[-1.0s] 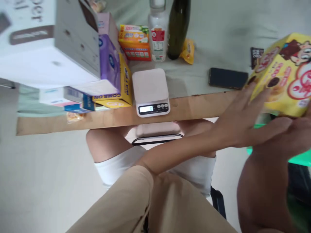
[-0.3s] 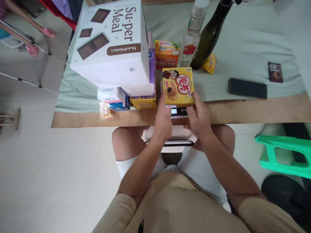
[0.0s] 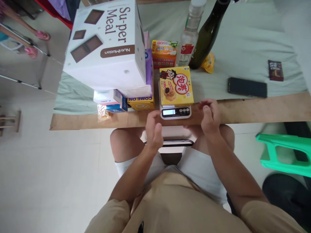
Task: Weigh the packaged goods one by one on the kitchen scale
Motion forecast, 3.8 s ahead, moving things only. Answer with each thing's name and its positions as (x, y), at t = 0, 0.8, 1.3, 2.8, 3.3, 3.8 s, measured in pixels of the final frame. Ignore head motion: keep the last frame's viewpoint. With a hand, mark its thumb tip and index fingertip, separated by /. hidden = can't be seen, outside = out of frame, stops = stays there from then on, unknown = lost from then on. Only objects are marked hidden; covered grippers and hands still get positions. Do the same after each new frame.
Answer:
yellow cream puff box: (176, 86) (176, 86) (176, 86) outside (77, 45) (77, 45)
left hand: (158, 122)/(161, 113) (159, 119)/(155, 127) (160, 119)/(158, 123) unknown
right hand: (204, 105)/(199, 103) (193, 108)/(198, 118) (200, 108)/(202, 118) unknown

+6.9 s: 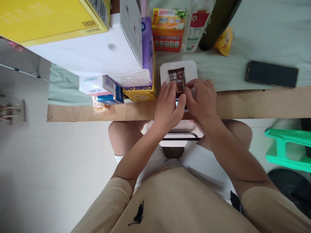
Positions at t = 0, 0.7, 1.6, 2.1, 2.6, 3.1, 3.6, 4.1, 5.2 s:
brown cocoa packet: (177, 80) (179, 82) (183, 74) (146, 38) outside stops
clear-wrapped orange pastry: (100, 104) (100, 104) (100, 104) (100, 104) (100, 104) (100, 104) (100, 104) (100, 108) (184, 80)
left hand: (184, 96)/(178, 83) (160, 105)/(154, 119) (159, 107)/(153, 119) (156, 104)/(150, 117) (155, 103)/(148, 117) (157, 101)/(148, 114) (99, 116)/(99, 119) (108, 106)/(99, 104) (186, 88)/(178, 75)
right hand: (185, 89)/(185, 91) (206, 86)/(210, 100) (183, 83)/(188, 68) unknown

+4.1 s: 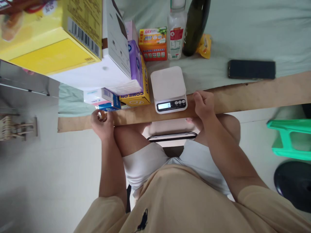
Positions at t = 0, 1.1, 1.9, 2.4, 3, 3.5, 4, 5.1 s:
brown cocoa packet: (22, 5) (22, 5) (22, 5) (22, 5) (22, 5) (22, 5) (22, 5) outside
clear-wrapped orange pastry: (102, 116) (170, 84) (166, 83) (166, 83) (165, 82) (229, 69) (303, 67) (302, 69)
left hand: (109, 113)/(102, 112) (173, 90)/(165, 80) (150, 111)/(144, 123) (154, 110)/(150, 121) stops
right hand: (193, 90)/(202, 104) (190, 90)/(199, 102) (187, 93)/(196, 103) (186, 94)/(194, 103) (163, 84)/(169, 80) (218, 74)/(229, 62) (282, 71)/(303, 67) outside

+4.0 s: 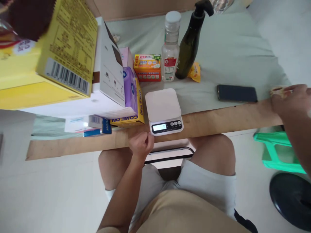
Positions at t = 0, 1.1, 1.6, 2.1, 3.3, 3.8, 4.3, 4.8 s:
brown cocoa packet: (25, 19) (28, 24) (8, 17) (173, 98) (162, 106) stops

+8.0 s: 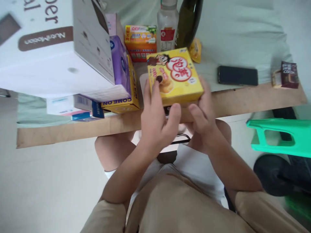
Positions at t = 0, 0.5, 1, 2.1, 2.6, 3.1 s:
yellow cream puff box: (174, 76) (156, 82) (157, 83) (157, 83) (157, 83) (163, 83)
left hand: (178, 106)/(164, 79) (160, 114)/(150, 93) (132, 119)/(127, 128) (134, 118)/(129, 126) (160, 124)/(153, 108) (167, 116)/(154, 96)
right hand: (188, 106)/(197, 73) (178, 105)/(178, 86) (190, 106)/(197, 120) (189, 106)/(196, 119) (189, 105)/(185, 99) (171, 107)/(169, 90)

